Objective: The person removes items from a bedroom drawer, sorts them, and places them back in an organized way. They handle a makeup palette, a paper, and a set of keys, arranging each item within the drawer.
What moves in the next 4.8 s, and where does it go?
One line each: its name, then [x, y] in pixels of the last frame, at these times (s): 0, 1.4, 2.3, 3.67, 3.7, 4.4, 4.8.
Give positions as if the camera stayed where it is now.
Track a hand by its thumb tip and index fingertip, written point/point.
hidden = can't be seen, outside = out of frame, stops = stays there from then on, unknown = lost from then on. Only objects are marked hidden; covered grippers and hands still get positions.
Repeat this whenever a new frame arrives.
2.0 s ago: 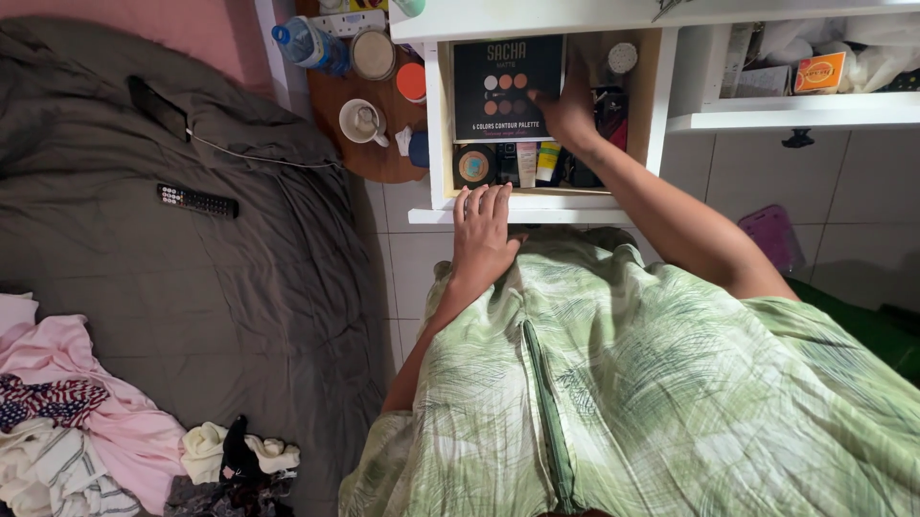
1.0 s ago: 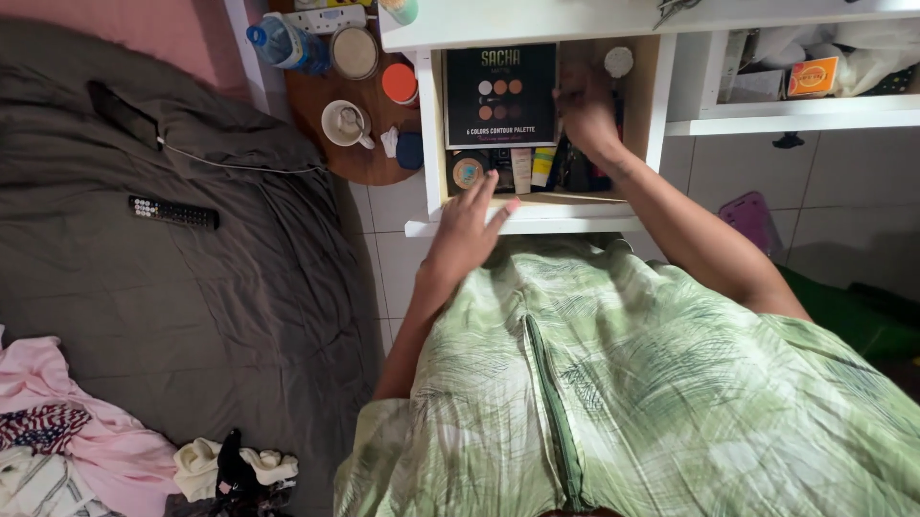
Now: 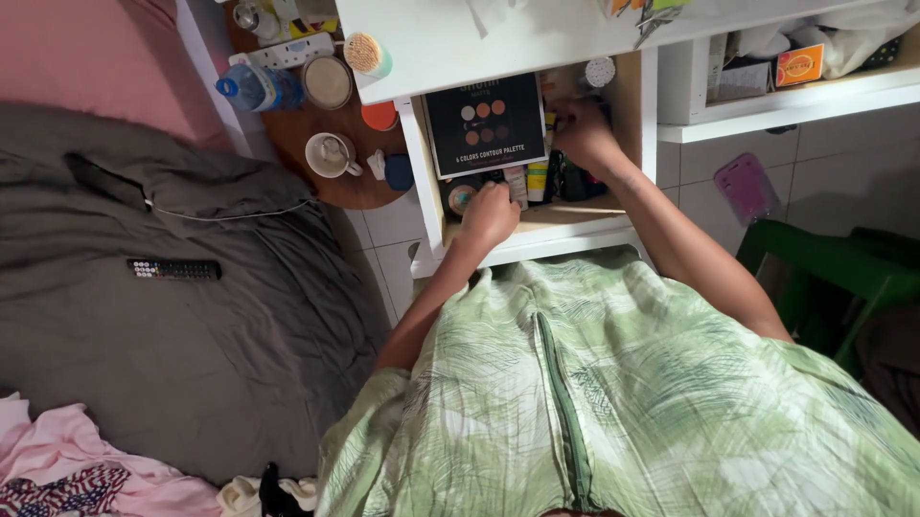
left hand: [513, 204]/[506, 197] [512, 216]/[518, 201] [479, 203]/[494, 200] [472, 4]/outside outside outside outside
right hand: [547, 132]/[543, 106] [545, 195]/[537, 182] [529, 203]/[525, 190] [619, 118]/[618, 101] [623, 119]/[623, 102] [649, 127]/[645, 117] [663, 137]/[657, 128]

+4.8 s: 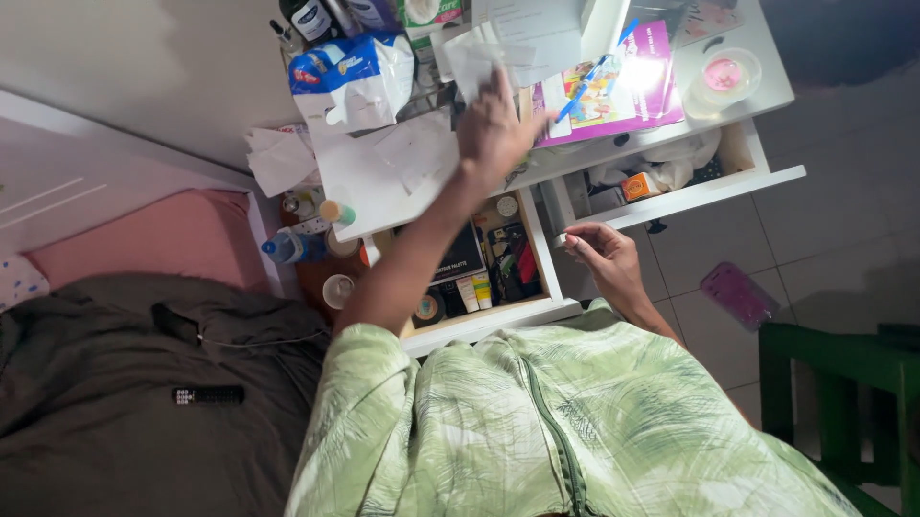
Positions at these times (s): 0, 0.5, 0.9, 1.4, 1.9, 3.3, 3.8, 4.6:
white printed paper: [529, 29] [529, 41] [489, 46] [489, 49] [437, 187] [422, 245] [446, 203] [434, 174]
left hand: [554, 122]/[493, 85] [516, 124]/[515, 141] [471, 65]/[475, 87] [467, 106]/[482, 118] [531, 279]/[519, 280] [416, 295]/[388, 280] [447, 279]/[411, 261] [447, 282]/[410, 255]
right hand: [569, 241]/[566, 237] [565, 250]/[563, 243] [559, 251]/[554, 245] [552, 256]/[547, 250] [534, 251]/[540, 262] [472, 268]/[473, 269] [472, 236]/[473, 235] [448, 212]/[454, 221]

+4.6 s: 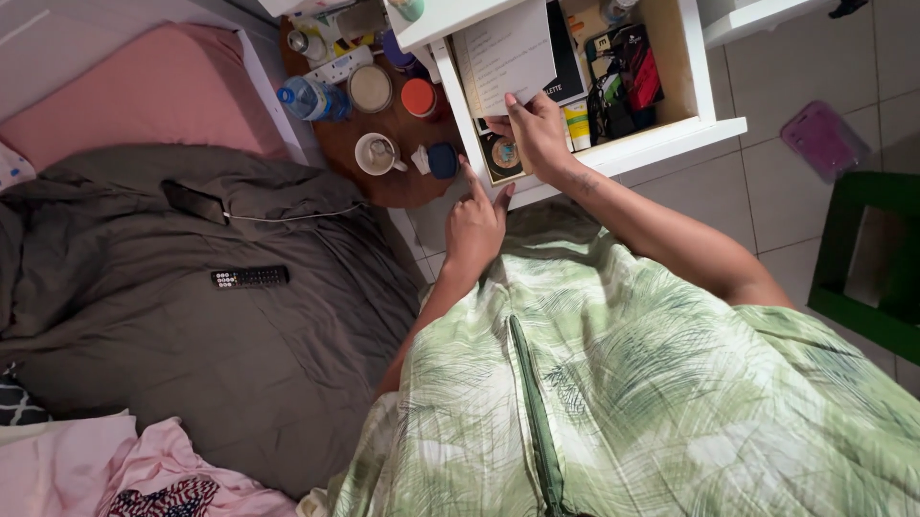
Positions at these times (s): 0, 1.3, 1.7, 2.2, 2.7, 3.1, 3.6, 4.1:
white printed paper: [505, 57] [501, 66] [498, 69] [505, 60] [605, 90] [661, 70] [614, 54] [610, 45]
right hand: [509, 97]/[516, 109] [503, 106]/[505, 118] [494, 113]/[497, 138] [507, 104]/[518, 116] [643, 146]/[645, 145] [672, 149]/[664, 127] [676, 133]/[656, 92] [665, 120]/[657, 112]

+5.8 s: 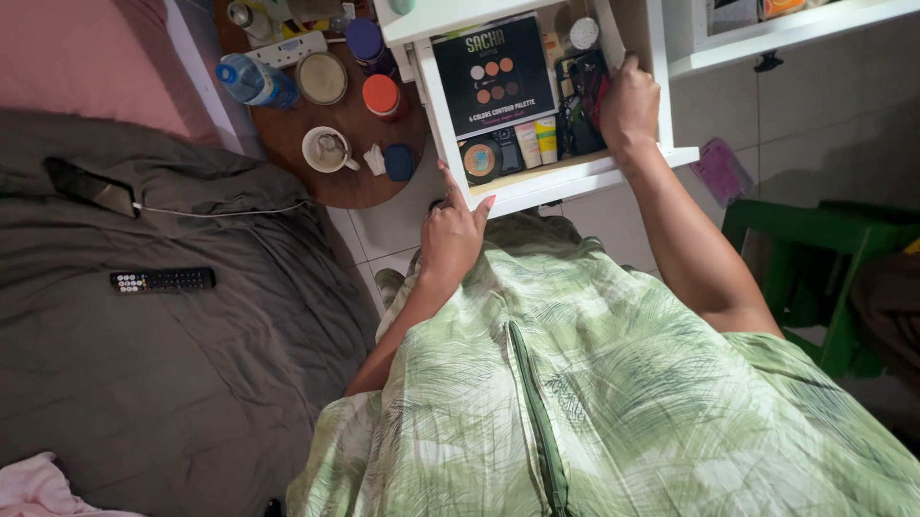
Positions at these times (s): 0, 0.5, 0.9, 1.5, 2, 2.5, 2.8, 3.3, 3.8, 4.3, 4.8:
white printed paper: [612, 36] [616, 66] [594, 74] [571, 86] [569, 83] [568, 84] [571, 83] [574, 86] [562, 76] stops
left hand: [490, 203]/[439, 166] [472, 211]/[422, 168] [556, 140]/[525, 90] [557, 152]/[529, 97] [558, 157]/[531, 100] [525, 121]/[503, 69] [534, 83]/[526, 61] [537, 79]/[533, 67] [558, 111]/[512, 49] [547, 119]/[512, 65] [551, 118]/[548, 101]
right hand: [617, 70]/[619, 77] [607, 82]/[632, 80] [590, 95]/[616, 87] [578, 88]/[589, 91] [574, 97]/[590, 109] [568, 105]/[603, 96] [577, 111]/[599, 116] [585, 106]/[595, 112] [581, 92]/[594, 112] [578, 98]/[594, 103] [578, 95]/[591, 102]

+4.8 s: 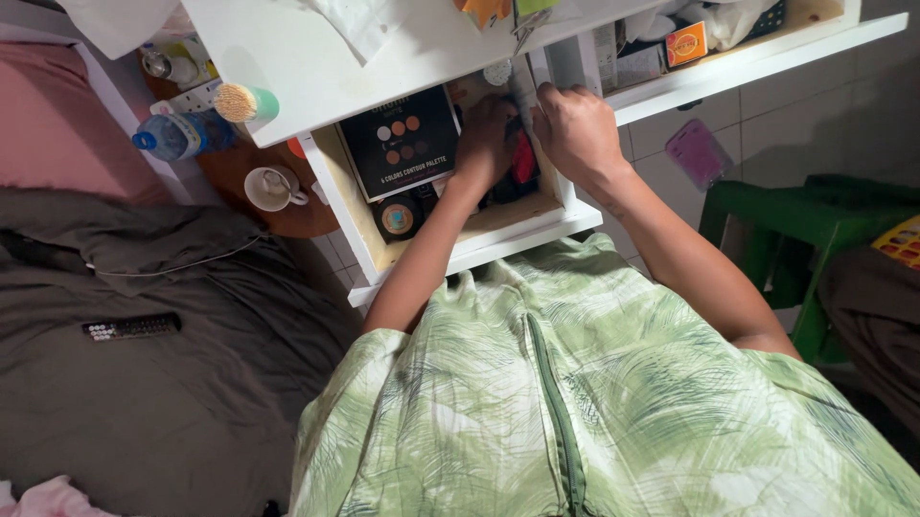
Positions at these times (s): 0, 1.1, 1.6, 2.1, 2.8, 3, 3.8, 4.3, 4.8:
white printed paper: [526, 98] [527, 98] [531, 98] [534, 101] [529, 97] [530, 98] [541, 110] [544, 108] [538, 124]
left hand: [520, 129]/[516, 113] [515, 124]/[512, 124] [521, 123]/[516, 113] [511, 125]/[518, 106] [523, 125]/[515, 123] [522, 127]/[519, 106] [498, 105]/[491, 95] [505, 87]/[484, 57] [480, 104]/[484, 86]
right hand: [544, 110]/[556, 117] [547, 109]/[544, 105] [541, 95]/[556, 107] [567, 105]/[562, 116] [546, 104]/[556, 118] [544, 104]/[556, 116] [567, 112]/[589, 137] [550, 101]/[567, 122] [526, 109]/[560, 126]

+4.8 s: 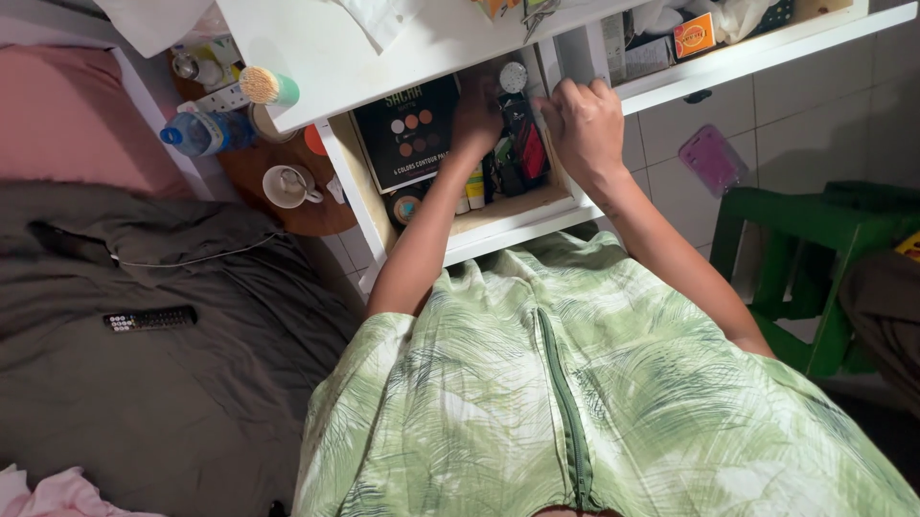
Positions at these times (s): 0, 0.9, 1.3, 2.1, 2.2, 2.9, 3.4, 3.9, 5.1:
white printed paper: [540, 103] [560, 182] [560, 182] [560, 182] [560, 182] hidden hidden hidden hidden
set of metal keys: hidden hidden hidden outside outside [517, 161] [476, 163] [510, 160] [428, 17]
left hand: [488, 98]/[492, 81] [477, 132]/[471, 122] [420, 202]/[408, 186] [440, 191]/[434, 169] [441, 190]/[434, 165] [420, 127]/[491, 111] [409, 132]/[463, 108] [433, 115]/[464, 105] outside/[461, 22]
right hand: [532, 97]/[565, 114] [585, 122]/[599, 130] outside outside outside [552, 144]/[542, 154] [485, 197]/[477, 183] [517, 124]/[510, 123] [460, 17]/outside

